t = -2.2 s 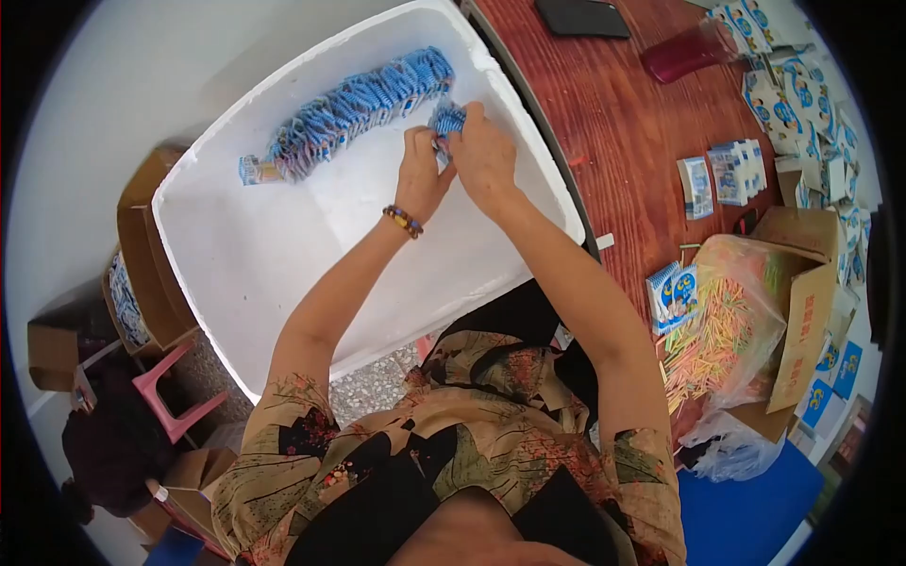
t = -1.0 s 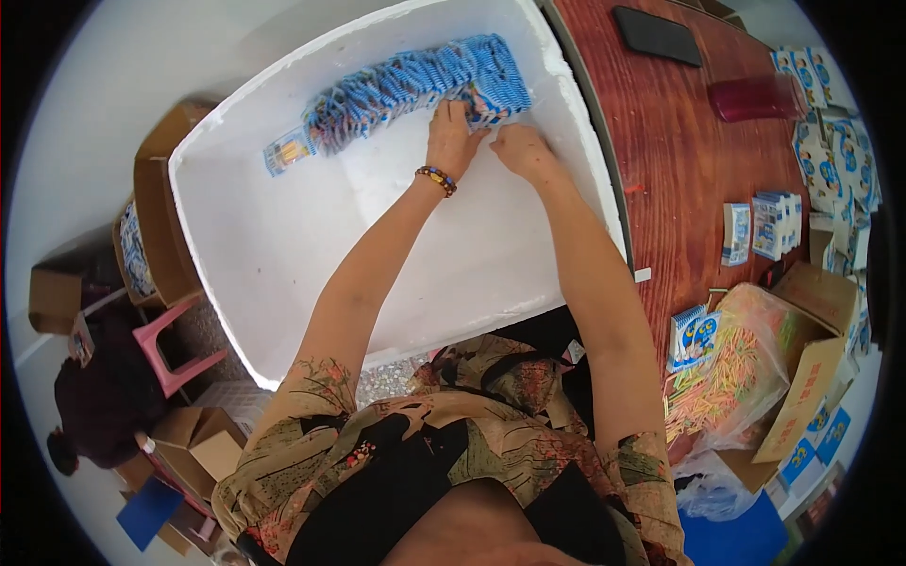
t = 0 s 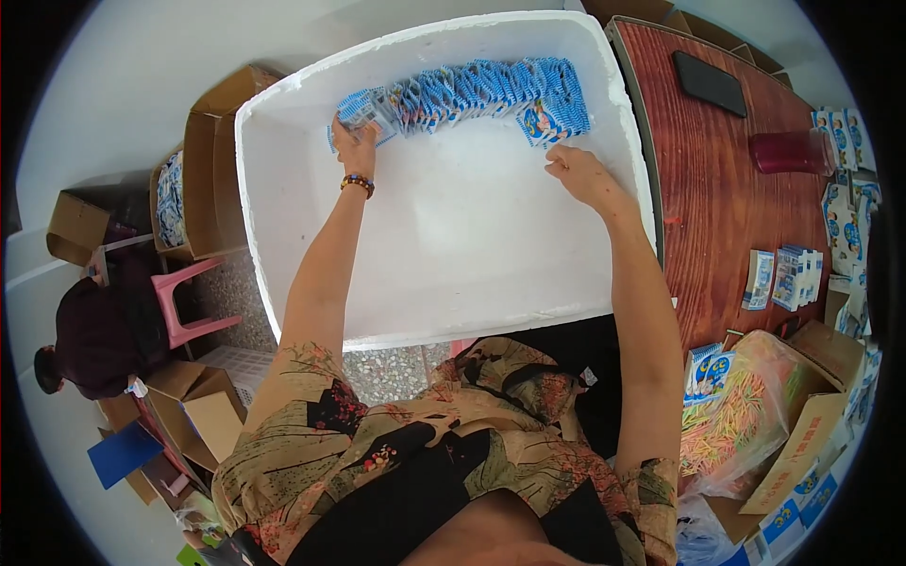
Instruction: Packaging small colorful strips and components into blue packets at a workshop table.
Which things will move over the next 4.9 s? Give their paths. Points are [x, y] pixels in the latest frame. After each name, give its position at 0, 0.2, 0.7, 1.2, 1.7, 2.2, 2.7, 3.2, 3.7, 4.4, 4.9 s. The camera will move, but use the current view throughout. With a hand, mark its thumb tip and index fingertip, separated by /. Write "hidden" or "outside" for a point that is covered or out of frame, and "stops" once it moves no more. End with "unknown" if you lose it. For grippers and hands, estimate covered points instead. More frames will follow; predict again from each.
bunch of blue packets with clear backs: [364, 117] [376, 114] [397, 113] [391, 107] [391, 107] [391, 107] hidden hidden hidden hidden hidden
blue packet with clear back: [351, 131] [351, 131] [351, 131] [351, 131] [346, 132] [374, 123] [344, 121] [362, 111] hidden hidden hidden
blue and white packet: hidden hidden hidden hidden hidden hidden hidden [718, 378] [720, 369] [687, 389] [680, 386]
left hand: [370, 127]/[341, 112] [385, 129]/[360, 121] [403, 135]/[381, 119] [403, 148]/[384, 126] [338, 138]/[324, 145] [391, 134]/[367, 111] [351, 121]/[329, 100] [375, 119]/[348, 95] [413, 106]/[398, 85] [702, 394]/[724, 362] [694, 388]/[698, 383]
right hand: [552, 166]/[554, 158] [555, 168]/[557, 162] [554, 176]/[556, 169] [557, 178]/[560, 172] [549, 171]/[552, 166] [559, 199]/[561, 192] [529, 245]/[529, 218] [717, 399]/[724, 396] [719, 391]/[718, 390] [703, 401]/[706, 395] [688, 402]/[692, 397]

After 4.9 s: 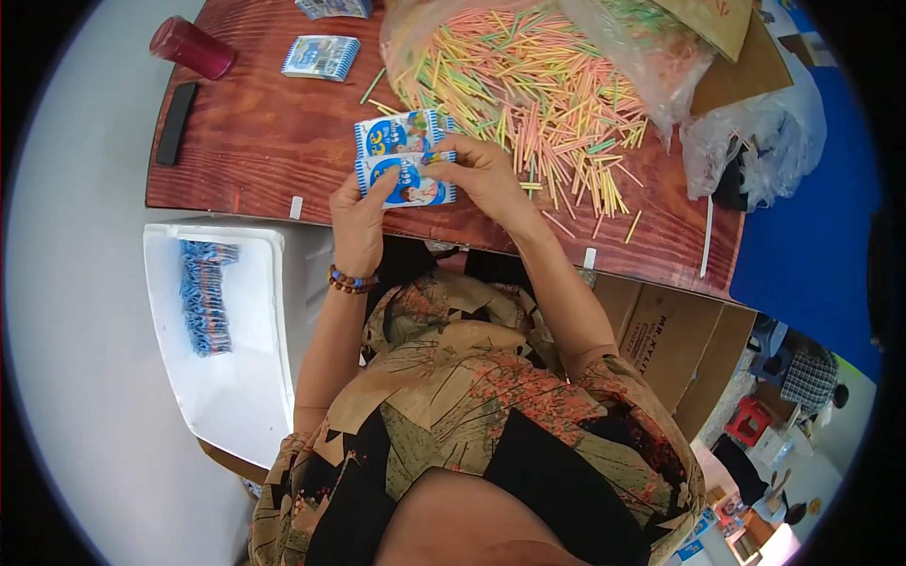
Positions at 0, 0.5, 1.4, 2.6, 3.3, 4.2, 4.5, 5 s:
blue and white packet: [406, 181] [429, 173] hidden [449, 182] [473, 149] [483, 128] [480, 126] [473, 128]
bunch of colorful sticks: hidden hidden hidden [597, 115] [581, 111] [547, 105] [550, 107] [542, 107]
right hand: [429, 170]/[427, 162] [464, 149]/[456, 151] [598, 185]/[637, 170] [589, 109]/[586, 97] [604, 85]/[596, 88] [561, 94]/[553, 90] [558, 93]/[549, 87] [554, 89]/[544, 86]

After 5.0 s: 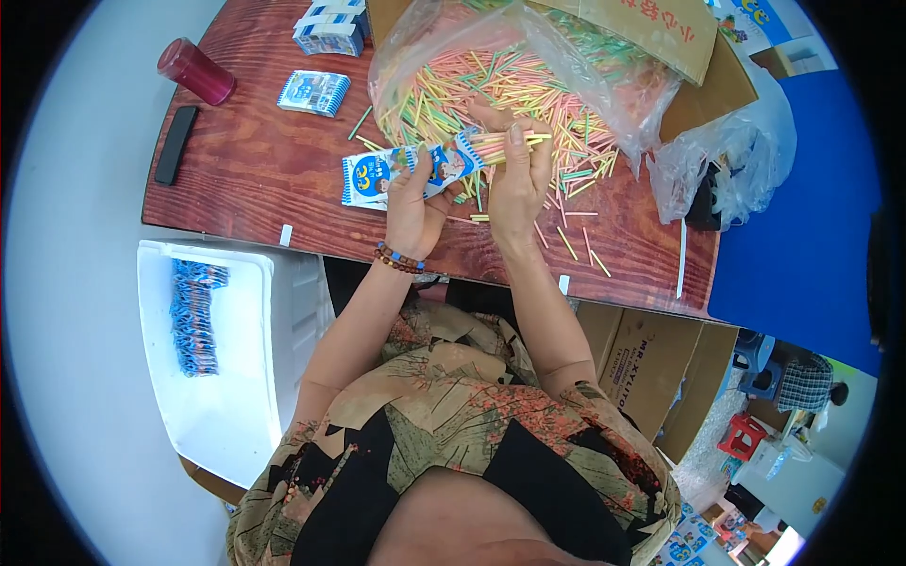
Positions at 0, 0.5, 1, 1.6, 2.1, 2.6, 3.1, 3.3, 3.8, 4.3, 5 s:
blue and white packet: [446, 164] [427, 145] [396, 114] [318, 129] [312, 115] stops
blue and white packet: [371, 175] [371, 175] [371, 175] [371, 175] [371, 175] [370, 144] [404, 160] [412, 173] [428, 181] [438, 186] [419, 192]
left hand: [421, 152]/[437, 149] [413, 136]/[432, 124] [368, 132]/[392, 110] [309, 140]/[310, 131] [364, 167]/[347, 157] [352, 153]/[337, 149] [370, 150]/[370, 149] [395, 163]/[397, 155] [393, 171]/[403, 165] [399, 177]/[413, 177] [383, 186]/[398, 190]
right hand: [518, 127]/[509, 125] [454, 123]/[450, 86] [423, 101]/[418, 99] [334, 91]/[337, 95] [381, 127]/[389, 112] [399, 135]/[400, 128] [429, 151]/[425, 149] [435, 166]/[429, 161] [453, 171]/[442, 170] [448, 211]/[440, 187] [554, 163]/[535, 131]

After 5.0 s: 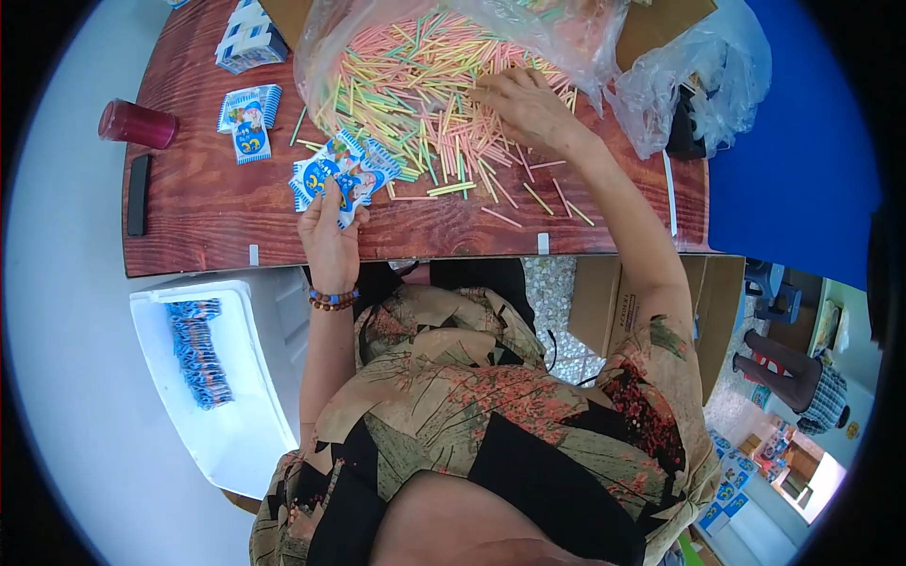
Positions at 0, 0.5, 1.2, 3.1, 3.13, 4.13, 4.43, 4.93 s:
blue and white packet: [361, 183] [358, 179] [358, 180] [420, 75] [426, 74] [391, 122] [392, 123] [392, 112]
bunch of colorful sticks: hidden hidden hidden [442, 111] [444, 110] [471, 61] [458, 62] [424, 87]
left hand: [327, 185]/[343, 185] [325, 186]/[343, 188] [326, 190]/[342, 188] [385, 71]/[402, 72] [389, 68]/[406, 70] [359, 128]/[384, 129] [362, 127]/[387, 127] [362, 120]/[384, 113]
right hand: [508, 117]/[478, 89] [482, 102]/[471, 85] [458, 64]/[450, 49] [436, 70]/[420, 68] [437, 70]/[420, 69] [483, 35]/[450, 40] [467, 42]/[429, 38] [436, 69]/[405, 50]

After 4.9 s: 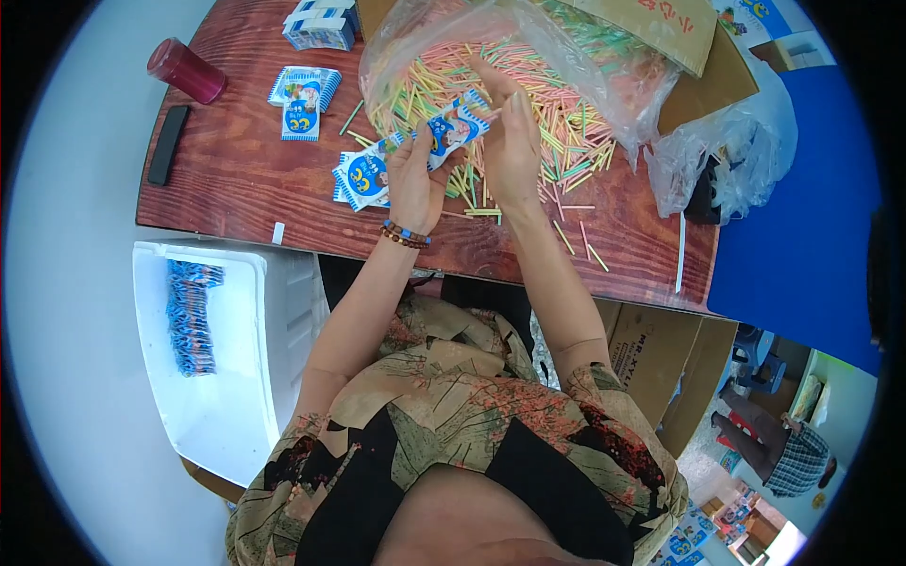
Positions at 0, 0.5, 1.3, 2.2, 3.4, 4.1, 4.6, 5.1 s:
blue and white packet: [454, 127] [435, 135] [431, 141] [350, 121] [301, 127] stops
blue and white packet: [368, 171] [368, 171] [368, 171] [368, 171] [374, 158] [379, 155] [408, 171] [415, 177]
few yellow sticks: hidden [547, 136] [476, 105] hidden hidden hidden hidden hidden
left hand: [420, 127]/[442, 126] [400, 137]/[419, 137] [399, 141]/[418, 137] [338, 130]/[351, 112] [358, 159]/[335, 154] [358, 145]/[358, 138] [376, 162]/[386, 157] [382, 165]/[396, 159]
right hand: [508, 98]/[481, 73] [555, 134]/[562, 135] [468, 117]/[470, 121] [370, 96]/[361, 75] [400, 143]/[412, 131] [411, 145]/[408, 146] [440, 157]/[438, 161] [445, 199]/[437, 177]

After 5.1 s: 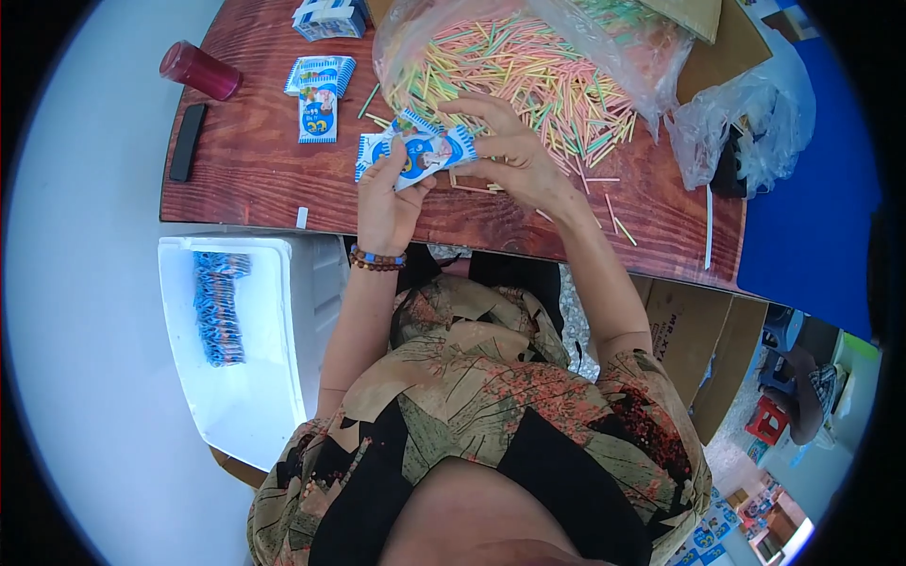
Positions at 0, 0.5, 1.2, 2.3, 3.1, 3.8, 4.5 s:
blue and white packet: [432, 153] [440, 163] [448, 163] [442, 158] [458, 124] [460, 121] [461, 96]
bunch of colorful sticks: hidden hidden hidden [567, 90] [543, 72] [520, 89] hidden
left hand: [399, 144]/[412, 138] [412, 153]/[424, 143] [405, 159]/[420, 157] [406, 155]/[419, 152] [422, 123]/[441, 127] [426, 116]/[447, 113] [430, 98]/[452, 92]
right hand: [464, 174]/[454, 152] [457, 189]/[442, 161] [578, 107]/[584, 102] [565, 71]/[555, 72] [540, 53]/[522, 57] [510, 77]/[475, 66] [508, 63]/[481, 43]

